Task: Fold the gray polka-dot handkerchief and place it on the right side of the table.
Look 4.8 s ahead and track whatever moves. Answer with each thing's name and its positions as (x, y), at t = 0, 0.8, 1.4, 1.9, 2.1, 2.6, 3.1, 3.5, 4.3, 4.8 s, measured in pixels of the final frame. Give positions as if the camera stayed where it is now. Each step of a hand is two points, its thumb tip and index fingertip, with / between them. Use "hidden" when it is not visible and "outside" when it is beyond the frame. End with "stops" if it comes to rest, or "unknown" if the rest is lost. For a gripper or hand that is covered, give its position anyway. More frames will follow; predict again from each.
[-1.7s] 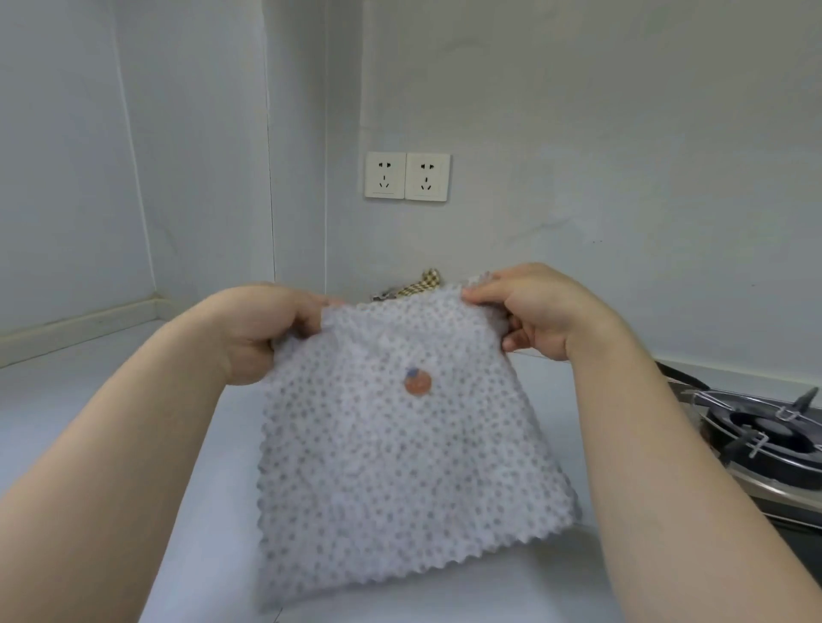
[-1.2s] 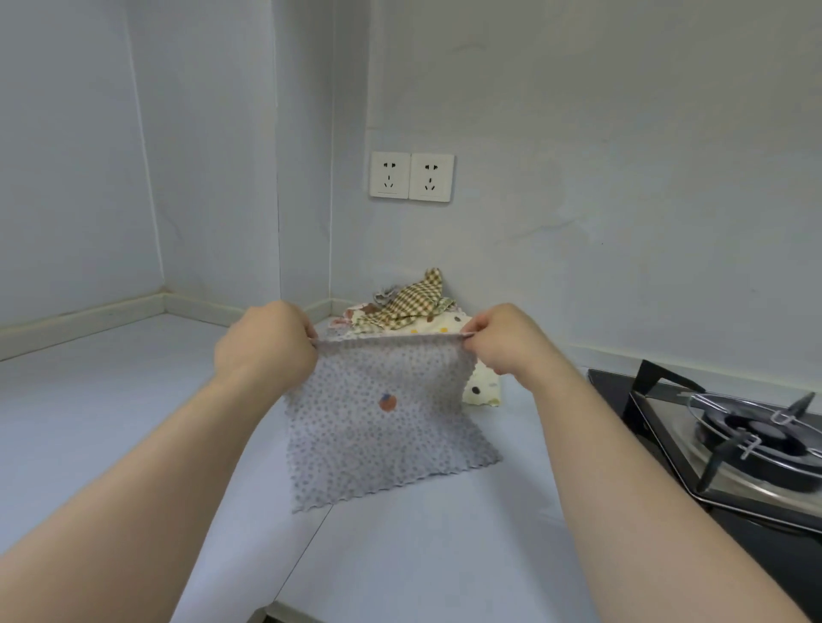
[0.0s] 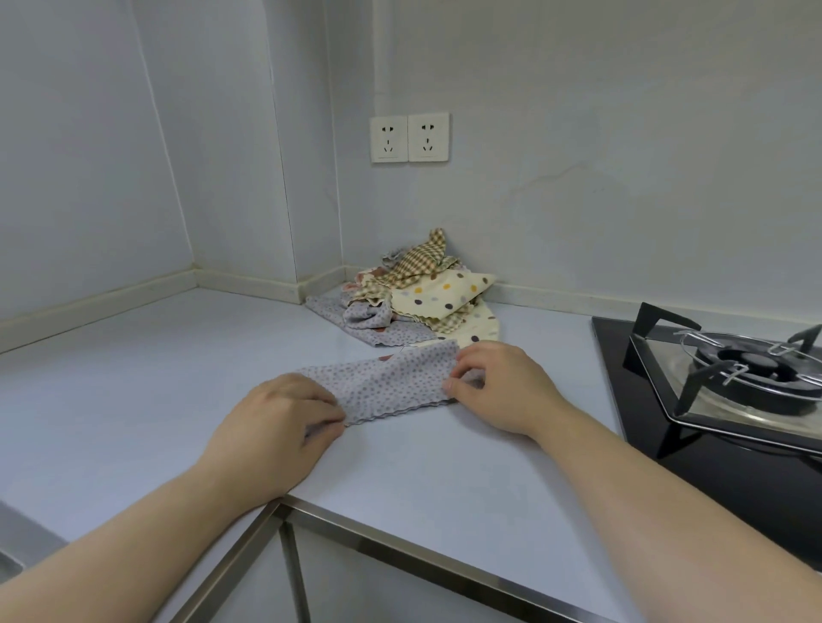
gray polka-dot handkerchief: (385, 383) (381, 376) (371, 374) (362, 360) (363, 361) (369, 365) (361, 361) (371, 338) (389, 406) (382, 395)
left hand: (343, 423)/(341, 425) (328, 392)/(324, 404) (312, 370)/(309, 373) (264, 337)/(267, 340) (258, 324)/(260, 327) (287, 344)/(281, 342) (275, 319)/(271, 325) (275, 336)/(276, 330) (306, 426)/(317, 426) (383, 400)/(383, 367)
right hand: (444, 381)/(453, 386) (432, 367)/(440, 372) (408, 379)/(423, 358) (445, 343)/(450, 338) (449, 331)/(453, 338) (454, 326)/(459, 340) (453, 318)/(457, 326) (464, 315)/(467, 316) (448, 370)/(468, 391) (389, 391)/(378, 358)

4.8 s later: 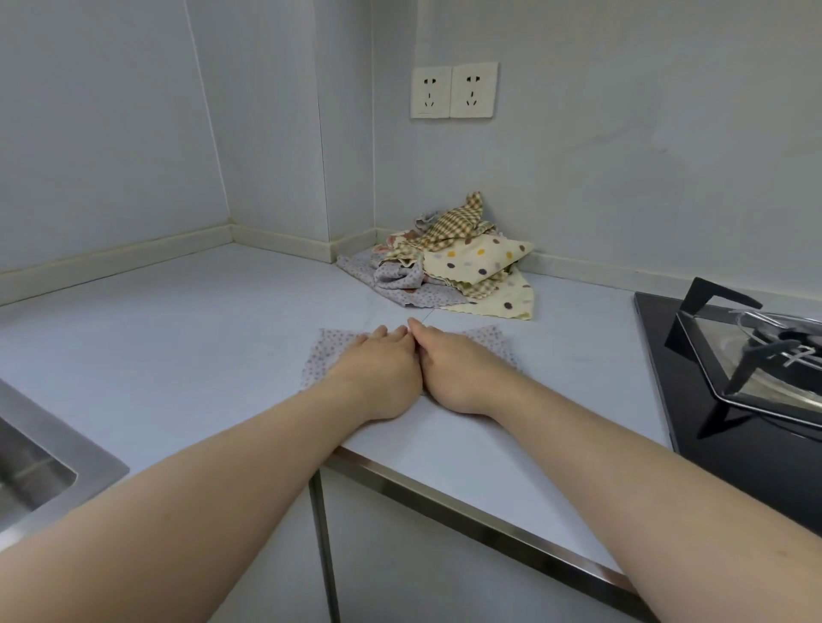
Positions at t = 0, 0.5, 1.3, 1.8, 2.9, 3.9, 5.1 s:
gray polka-dot handkerchief: (411, 353) (411, 365) (435, 359) (454, 359) (419, 392) (422, 392) (428, 340)
left hand: (412, 358)/(414, 326) (371, 342)/(341, 320) (443, 369)/(413, 327) (471, 406)/(439, 335) (395, 358)/(422, 340) (390, 349)/(410, 339) (402, 295)/(407, 287)
right hand: (419, 349)/(410, 316) (444, 338)/(462, 318) (491, 337)/(495, 326) (501, 275)/(505, 255) (461, 325)/(463, 325) (441, 337)/(472, 365) (453, 298)/(477, 301)

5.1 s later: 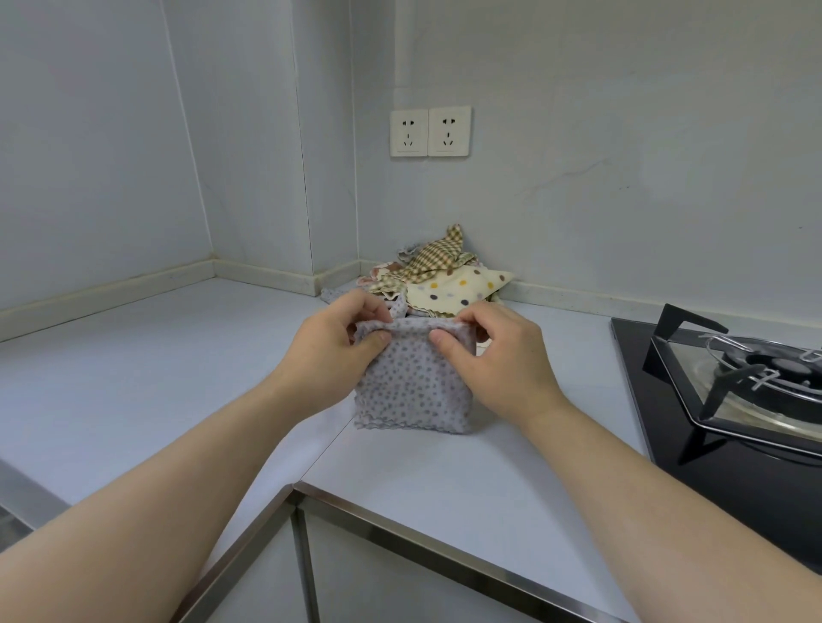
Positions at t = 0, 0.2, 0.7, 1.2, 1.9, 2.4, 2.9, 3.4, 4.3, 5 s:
gray polka-dot handkerchief: (412, 376) (420, 367) (420, 360) (412, 347) (405, 353) (418, 368) (416, 368) (412, 371) (426, 383) outside
left hand: (385, 332)/(390, 325) (383, 339)/(390, 329) (389, 325)/(377, 333) (387, 315)/(379, 297) (375, 285)/(371, 294) (375, 311)/(382, 354) (364, 306)/(362, 321) (356, 315)/(369, 353) (375, 337)/(381, 370) outside
right hand: (435, 333)/(459, 335) (440, 326)/(459, 319) (440, 321)/(458, 314) (457, 311)/(462, 311) (449, 296)/(441, 303) (459, 294)/(459, 322) (464, 304)/(450, 334) (456, 302)/(450, 339) (467, 328)/(456, 353) outside

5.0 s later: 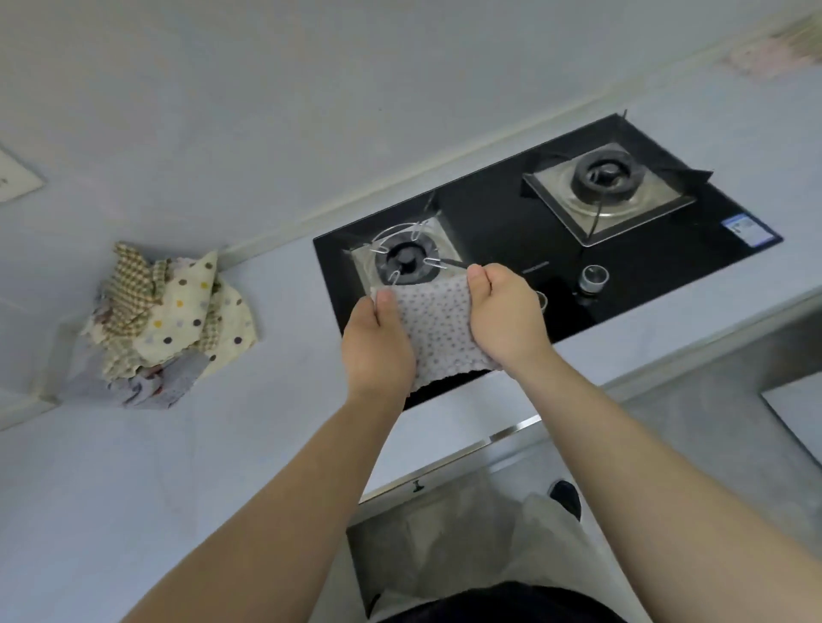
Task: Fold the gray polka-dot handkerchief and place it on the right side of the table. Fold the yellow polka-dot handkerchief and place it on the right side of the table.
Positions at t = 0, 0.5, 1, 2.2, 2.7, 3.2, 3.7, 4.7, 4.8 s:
gray polka-dot handkerchief: (437, 331) (711, 241) (789, 194) (821, 113) (785, 117) (723, 93) (714, 81) stops
left hand: (377, 286)/(394, 320) (704, 165)/(695, 201) (783, 138)/(764, 160) outside (810, 129)/(794, 105) (747, 99)/(728, 91) (733, 82)/(718, 75) (760, 96)/(751, 99) (751, 114)/(747, 113)
right hand: (476, 264)/(472, 297) (802, 176)/(773, 211) outside outside outside (786, 85)/(758, 93) (765, 75)/(748, 83) (796, 74)/(774, 85) (788, 81)/(769, 95)

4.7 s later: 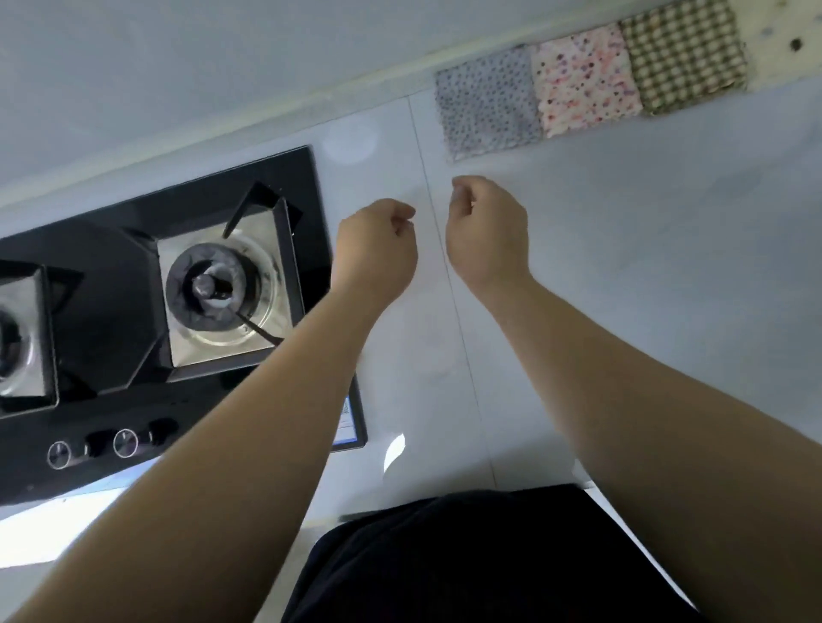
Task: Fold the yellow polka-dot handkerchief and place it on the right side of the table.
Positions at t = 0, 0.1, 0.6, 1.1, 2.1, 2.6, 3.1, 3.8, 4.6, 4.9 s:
left hand: (397, 221)/(410, 208) (360, 260)/(375, 245) (36, 473)/(45, 461) outside outside outside outside outside outside outside
right hand: (466, 190)/(458, 184) (430, 212)/(418, 219) (58, 412)/(63, 410) outside outside outside outside outside outside outside

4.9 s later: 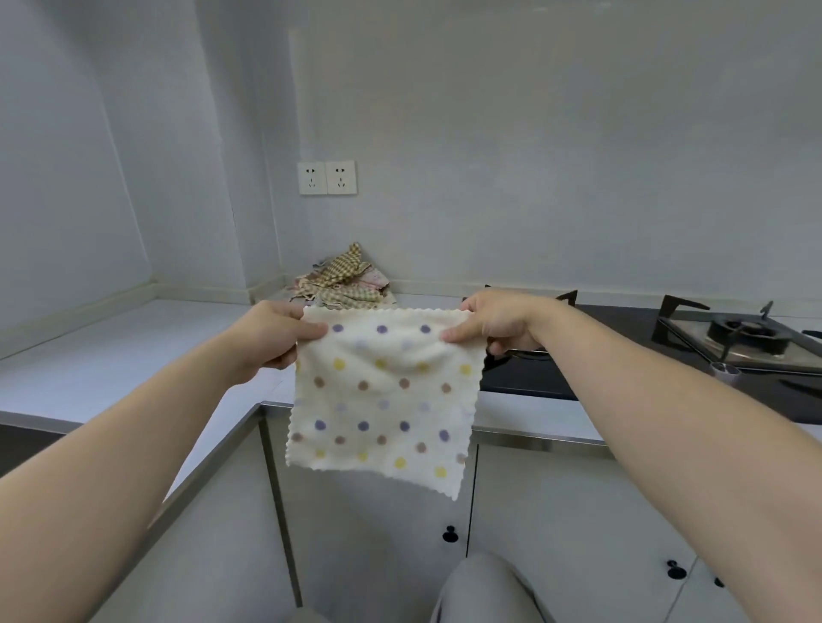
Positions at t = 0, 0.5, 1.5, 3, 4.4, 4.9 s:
yellow polka-dot handkerchief: (385, 396) (382, 388) (348, 363) (347, 365) (364, 367) (368, 364)
left hand: (328, 329)/(315, 329) (315, 318)/(310, 325) (290, 370)/(298, 364) (300, 360)/(299, 364) (355, 359)/(347, 338) (380, 372)/(363, 343)
right hand: (443, 340)/(443, 337) (421, 308)/(422, 306) (405, 360)/(401, 359) (388, 347)/(396, 358) (391, 347)/(402, 348) (372, 317)/(381, 305)

